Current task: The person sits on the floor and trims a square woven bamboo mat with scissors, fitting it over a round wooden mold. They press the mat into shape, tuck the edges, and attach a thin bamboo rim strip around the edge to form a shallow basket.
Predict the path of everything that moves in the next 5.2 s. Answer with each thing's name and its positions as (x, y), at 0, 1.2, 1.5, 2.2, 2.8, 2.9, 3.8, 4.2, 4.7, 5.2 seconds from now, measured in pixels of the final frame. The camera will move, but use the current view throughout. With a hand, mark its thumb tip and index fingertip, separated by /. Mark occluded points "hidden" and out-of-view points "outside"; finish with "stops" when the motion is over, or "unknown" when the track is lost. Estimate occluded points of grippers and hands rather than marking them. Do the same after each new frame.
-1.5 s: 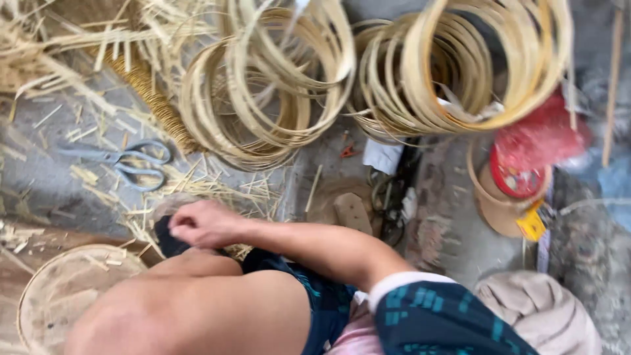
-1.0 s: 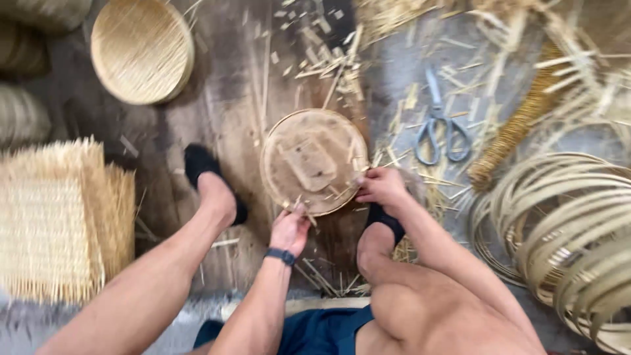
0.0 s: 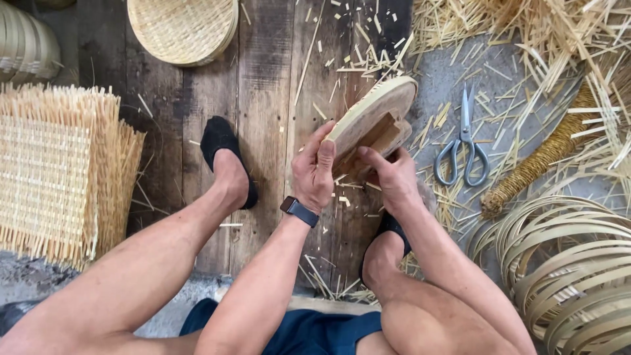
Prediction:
round wooden mold with handle: (375, 128) hidden hidden (327, 126) stops
shallow round woven basket: (365, 113) (337, 126) (330, 126) outside outside outside (187, 11) (183, 5) outside outside
square woven bamboo mat: (37, 183) (37, 183) (37, 183) (37, 183) (37, 183) (37, 183) (37, 183) (37, 183) (23, 168) (173, 148)
left hand: (330, 148)/(330, 123) (297, 165)/(297, 155) (311, 191)/(329, 169) (177, 61)/(190, 51) (186, 48)/(166, 30) (165, 37)/(141, 28) (137, 25)/(133, 23) (135, 17)/(126, 14) (97, 175)/(45, 158) unknown
right hand: (361, 153)/(374, 145) (381, 197)/(381, 185) (379, 197)/(378, 190) (386, 204)/(384, 199) (386, 205)/(386, 199) (396, 198)/(397, 189) outside outside (473, 129)/(473, 128) (452, 170)/(448, 169)

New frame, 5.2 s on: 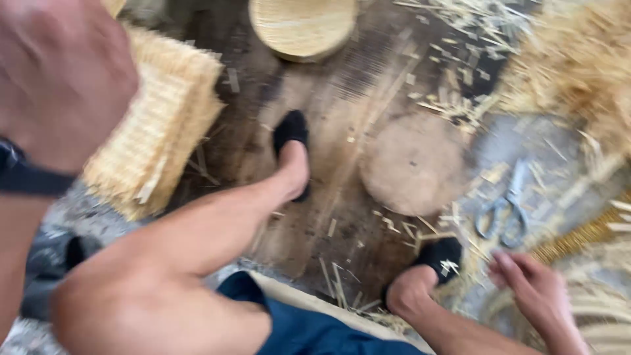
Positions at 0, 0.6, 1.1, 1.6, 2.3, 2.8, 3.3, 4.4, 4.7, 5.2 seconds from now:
square woven bamboo mat: (255, 151) (423, 187) (416, 181) (423, 183) stops
thin bamboo rim hoop: hidden hidden hidden outside outside (617, 301) (505, 303) (499, 179) (455, 170) (419, 180)
right hand: (508, 263)/(499, 259) (462, 215)/(463, 208) (473, 215)/(494, 211) outside outside outside/(597, 343) (504, 236)/(513, 228) (608, 227)/(561, 225) (516, 204)/(521, 197) (469, 201)/(478, 196)

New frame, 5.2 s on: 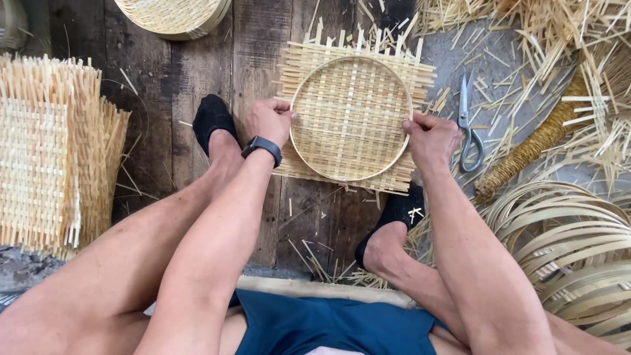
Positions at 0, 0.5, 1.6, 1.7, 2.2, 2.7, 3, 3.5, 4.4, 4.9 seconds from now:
square woven bamboo mat: (352, 114) (352, 114) (355, 97) (363, 96) (360, 103) (361, 113) (359, 112) (358, 121) (355, 141) (347, 140)
thin bamboo rim hoop: (351, 118) (354, 117) (356, 108) (363, 106) (362, 112) (362, 122) (358, 121) (356, 128) (354, 144) (345, 140)
left hand: (294, 113)/(289, 106) (296, 115)/(294, 111) (357, 59)/(357, 48) (366, 56)/(366, 45) (360, 54)/(363, 56) (372, 54)/(369, 63) (368, 55)/(363, 67) (364, 67)/(353, 64) (311, 89)/(306, 108) (313, 90)/(306, 91)
right hand: (407, 123)/(415, 114) (411, 117)/(417, 114) (324, 162)/(343, 114) (320, 164)/(334, 117) (322, 166)/(327, 125) (386, 67)/(383, 64) (389, 67)/(390, 67) (393, 54)/(389, 55) (321, 77)/(339, 86) (458, 94)/(466, 92)

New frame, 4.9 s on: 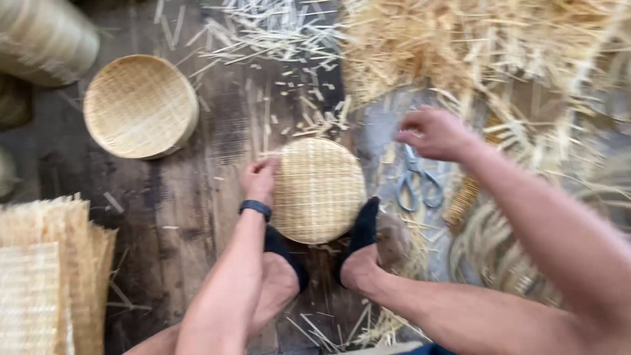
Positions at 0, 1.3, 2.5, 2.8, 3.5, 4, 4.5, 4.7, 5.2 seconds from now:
grey metal scissors: (414, 176) (412, 153) (378, 172) (386, 166) (376, 160) (377, 159) (373, 156) (379, 158) (369, 157)
left hand: (276, 154)/(270, 156) (326, 211)/(321, 166) (355, 194)/(330, 165) (350, 201)/(334, 169) (339, 205)/(317, 161) (332, 205)/(307, 156) (325, 213)/(324, 157) (316, 215)/(329, 160) (345, 203)/(318, 160)
right hand: (395, 134)/(402, 130) (387, 179)/(391, 182) (379, 182)/(397, 170) (391, 178)/(404, 169) (389, 168)/(399, 162) (396, 159)/(399, 157) (391, 167)/(393, 158) (395, 170)/(402, 165) (387, 168)/(393, 162)

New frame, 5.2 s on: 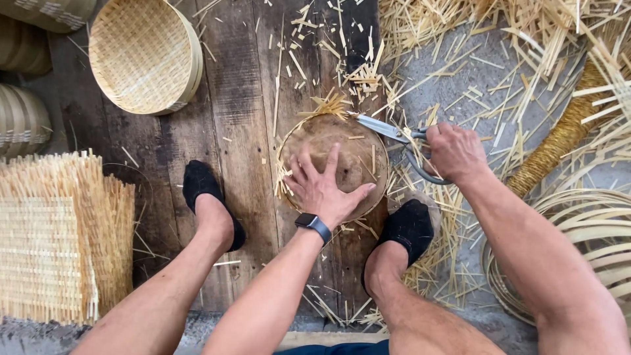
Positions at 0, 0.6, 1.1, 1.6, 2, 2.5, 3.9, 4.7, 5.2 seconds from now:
round wooden mold with handle: (332, 168) (338, 168) (344, 175) (343, 170) (342, 174) (335, 176) (331, 183) (347, 181) (340, 183)
square woven bamboo mat: (332, 167) (338, 167) (344, 175) (343, 170) (342, 174) (335, 176) (331, 183) (347, 181) (340, 183)
thin bamboo rim hoop: (332, 168) (338, 168) (344, 175) (343, 170) (342, 174) (335, 176) (331, 183) (347, 181) (340, 183)
grey metal scissors: (406, 139) (411, 142) (405, 142) (403, 135) (398, 137) (406, 148) (475, 102) (505, 122) (505, 122)
left hand: (368, 194)/(340, 143) (364, 198)/(353, 155) (350, 218)/(362, 174) (362, 187)/(309, 144) (356, 197)/(320, 140) (337, 207)/(337, 142) (329, 208)/(350, 160) (346, 137)/(339, 131) (359, 129)/(355, 130)
right hand: (430, 151)/(440, 144) (421, 150)/(443, 147) (416, 155)/(440, 142) (422, 151)/(441, 136) (429, 142)/(439, 134) (424, 159)/(435, 144) (454, 128)/(468, 132) (433, 62)/(438, 71) (392, 167)/(393, 167)

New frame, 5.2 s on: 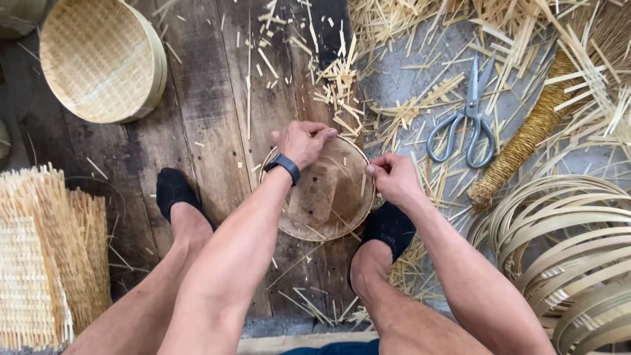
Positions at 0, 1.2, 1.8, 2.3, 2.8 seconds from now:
round wooden mold with handle: (317, 187) (322, 178) (315, 168) (306, 157) (340, 150)
square woven bamboo mat: (317, 187) (322, 178) (315, 168) (302, 155) (332, 137)
thin bamboo rim hoop: (317, 187) (322, 178) (315, 168) (303, 156) (335, 141)
left hand: (334, 130)/(330, 132) (271, 190)/(279, 188) (307, 211)/(311, 202) (279, 204)/(279, 196) (294, 165)/(302, 143)
right hand: (370, 167)/(371, 168) (373, 195)/(370, 195) (363, 191)/(361, 187) (346, 191)/(375, 160) (335, 168)/(355, 151)

